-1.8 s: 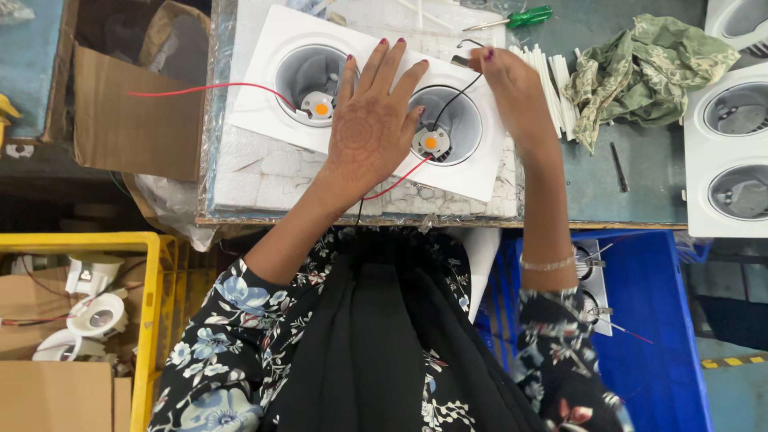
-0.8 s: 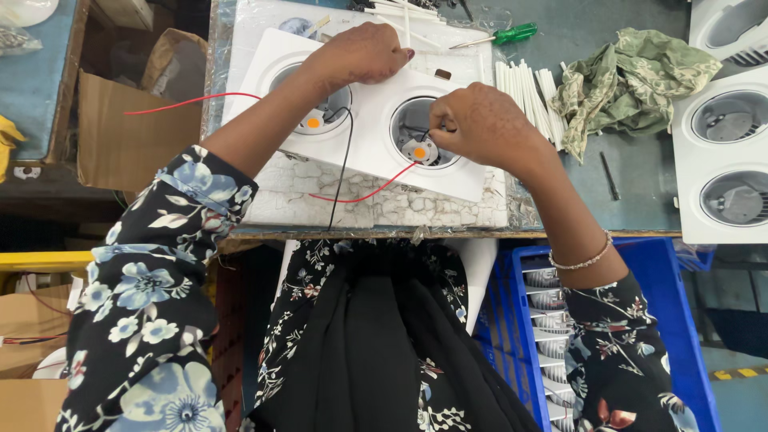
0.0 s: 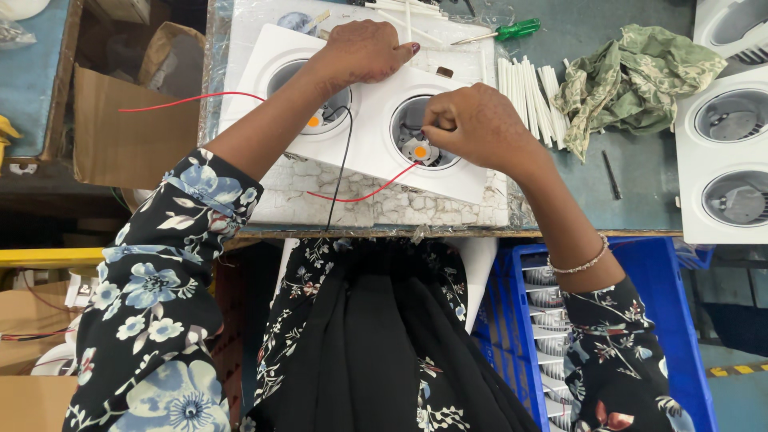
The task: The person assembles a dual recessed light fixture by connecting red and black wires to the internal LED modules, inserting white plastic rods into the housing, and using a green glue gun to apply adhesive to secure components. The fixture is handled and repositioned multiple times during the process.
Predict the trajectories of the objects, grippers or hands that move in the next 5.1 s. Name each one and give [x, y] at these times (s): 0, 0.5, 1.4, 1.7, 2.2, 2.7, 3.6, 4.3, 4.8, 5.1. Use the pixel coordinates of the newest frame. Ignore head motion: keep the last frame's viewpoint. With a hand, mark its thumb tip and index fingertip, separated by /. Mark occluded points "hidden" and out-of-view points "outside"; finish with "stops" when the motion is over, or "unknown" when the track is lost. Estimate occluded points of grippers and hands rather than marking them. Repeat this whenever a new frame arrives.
white dual recessed light fixture: [364, 113] [364, 114] [353, 118] [347, 119] [345, 111] [343, 109] [365, 122] [366, 118] [363, 123] [364, 126]
black LED wire: [419, 128] [409, 126] hidden hidden hidden hidden hidden hidden [407, 131] [372, 49]
left hand: [415, 46]/[381, 60] [415, 44]/[382, 59] [413, 48]/[383, 61] [413, 47]/[384, 57] [413, 50]/[384, 62] [413, 48]/[385, 61] [402, 64]/[386, 73] [403, 70]/[394, 76] [395, 71]/[392, 75] [361, 28]/[358, 28]
right hand: [429, 133]/[436, 132] [419, 134]/[424, 137] [408, 133]/[424, 126] [412, 127]/[428, 126] [417, 127]/[435, 131] [417, 134]/[432, 136] [407, 134]/[414, 131] [406, 136]/[419, 130] [419, 120]/[418, 117] [414, 145]/[412, 141]

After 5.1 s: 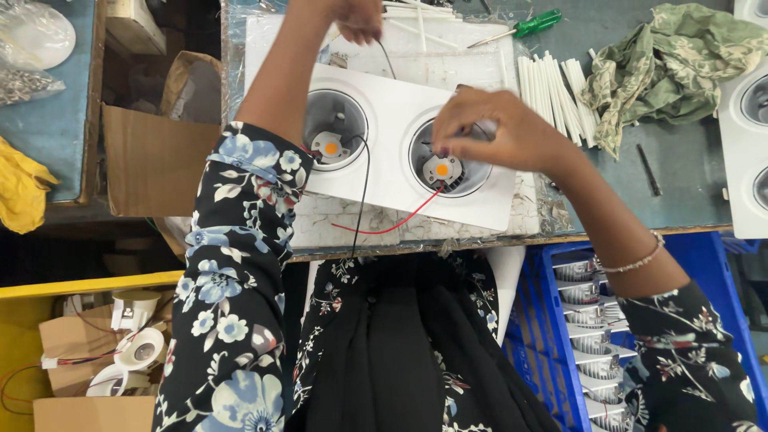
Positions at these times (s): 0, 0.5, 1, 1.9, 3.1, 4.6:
black LED wire: [386, 58] [428, 149] [434, 58] stops
red LED wire: [396, 226] [462, 151] [488, 175] [433, 149] [430, 146] [424, 149]
left hand: [373, 38]/[371, 38] [374, 12]/[372, 10] [437, 131]/[410, 113] [433, 125]/[410, 113] [411, 91]/[422, 98] [414, 90]/[419, 101]
right hand: [439, 156]/[436, 152] [475, 102]/[472, 118] [501, 137]/[487, 146] [450, 155]/[464, 159] [433, 152]/[450, 147] [427, 152]/[444, 150]

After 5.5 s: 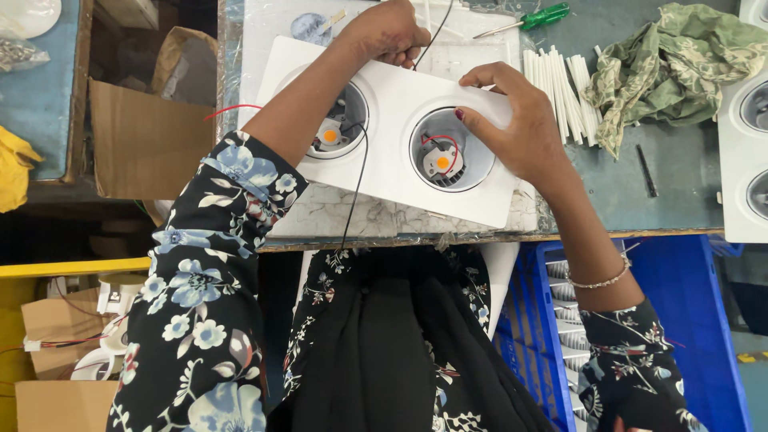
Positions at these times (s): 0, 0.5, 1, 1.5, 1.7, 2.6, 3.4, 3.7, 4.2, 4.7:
white dual recessed light fixture: [389, 132] [388, 133] [385, 134] [384, 136] [383, 139] [374, 125] [368, 129] [401, 125] [398, 113] [369, 114]
black LED wire: [434, 36] [434, 36] [415, 54] [425, 144] [421, 57] [548, 46] stops
red LED wire: [446, 139] [447, 137] [412, 61] [426, 157] [427, 159] [464, 139] stops
left hand: [425, 41]/[412, 58] [429, 74]/[426, 76] [427, 64]/[423, 70] [424, 48]/[419, 55] [421, 55]/[416, 63] [359, 216]/[357, 169] [375, 171]/[381, 155] [393, 190]/[408, 168] [389, 166]/[390, 142] [384, 163]/[389, 146]
right hand: [460, 118]/[469, 87] [458, 116]/[466, 87] [456, 117]/[463, 89] [455, 118]/[483, 78] [459, 118]/[501, 78] [480, 135]/[484, 109] [495, 163]/[487, 125] [478, 163]/[482, 129] [462, 158]/[472, 131] [446, 176]/[457, 155]

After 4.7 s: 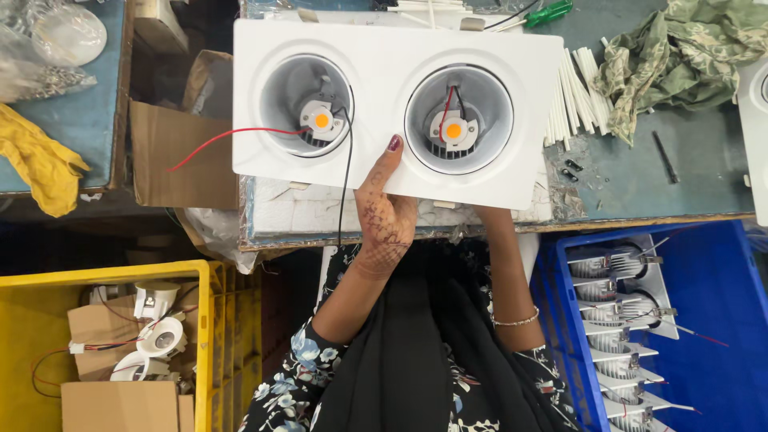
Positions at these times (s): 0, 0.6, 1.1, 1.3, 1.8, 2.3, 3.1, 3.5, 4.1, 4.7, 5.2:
white dual recessed light fixture: [384, 113] [396, 134] [423, 152] [410, 155] [395, 162] [392, 164] [398, 149] [394, 160] [390, 158] [380, 153] [392, 152]
white plastic sleeve rod: hidden hidden hidden hidden hidden hidden hidden hidden [513, 66] [532, 52] [525, 76]
left hand: [399, 157]/[403, 141] [408, 168]/[406, 151] [431, 181]/[432, 165] [433, 194]/[426, 169] [405, 188]/[402, 174] [401, 205]/[405, 191] [413, 191]/[414, 178] [418, 197]/[416, 187] [416, 189]/[399, 174] [405, 184]/[394, 173] [405, 155]/[395, 159]
right hand: [463, 168]/[474, 147] [481, 153]/[495, 128] [486, 159]/[490, 142] [493, 156]/[493, 143] [556, 122]/[557, 116] [544, 118]/[556, 122] [544, 131]/[550, 134] [540, 124]/[548, 127] [526, 149]/[528, 140] [523, 140]/[505, 133] [524, 130]/[513, 119]

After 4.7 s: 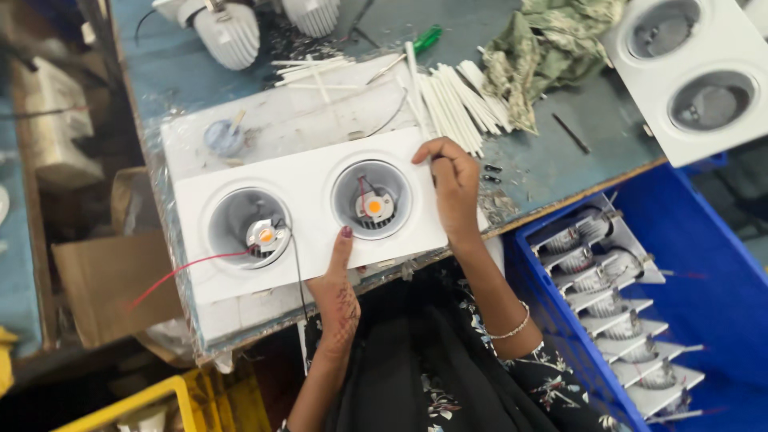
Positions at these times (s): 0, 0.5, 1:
white dual recessed light fixture: [314, 216] [325, 211] [332, 195]
white plastic sleeve rod: [415, 90] [417, 111] [422, 72]
left hand: [347, 236]/[337, 228] [325, 217]/[322, 221] [370, 119]/[375, 136]
right hand: [438, 164]/[419, 163] [434, 156]/[422, 149] [442, 140]/[431, 117]

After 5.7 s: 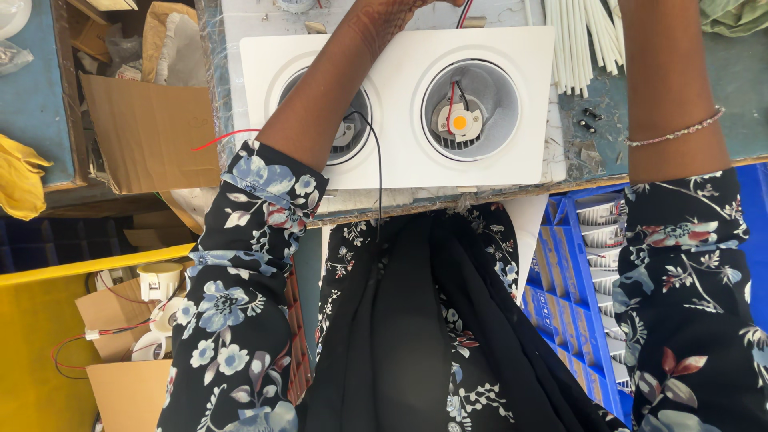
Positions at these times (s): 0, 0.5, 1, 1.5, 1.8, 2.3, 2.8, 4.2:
white dual recessed light fixture: hidden [397, 119] [397, 123] [395, 126] [394, 125] [394, 127] [393, 126] [386, 131]
black LED wire: hidden outside outside [462, 15] [462, 14] [457, 24] hidden hidden
red LED wire: hidden [475, 0] outside [464, 20] [466, 18] [460, 28] hidden hidden
white plastic sleeve rod: hidden hidden outside outside outside outside outside [457, 31]

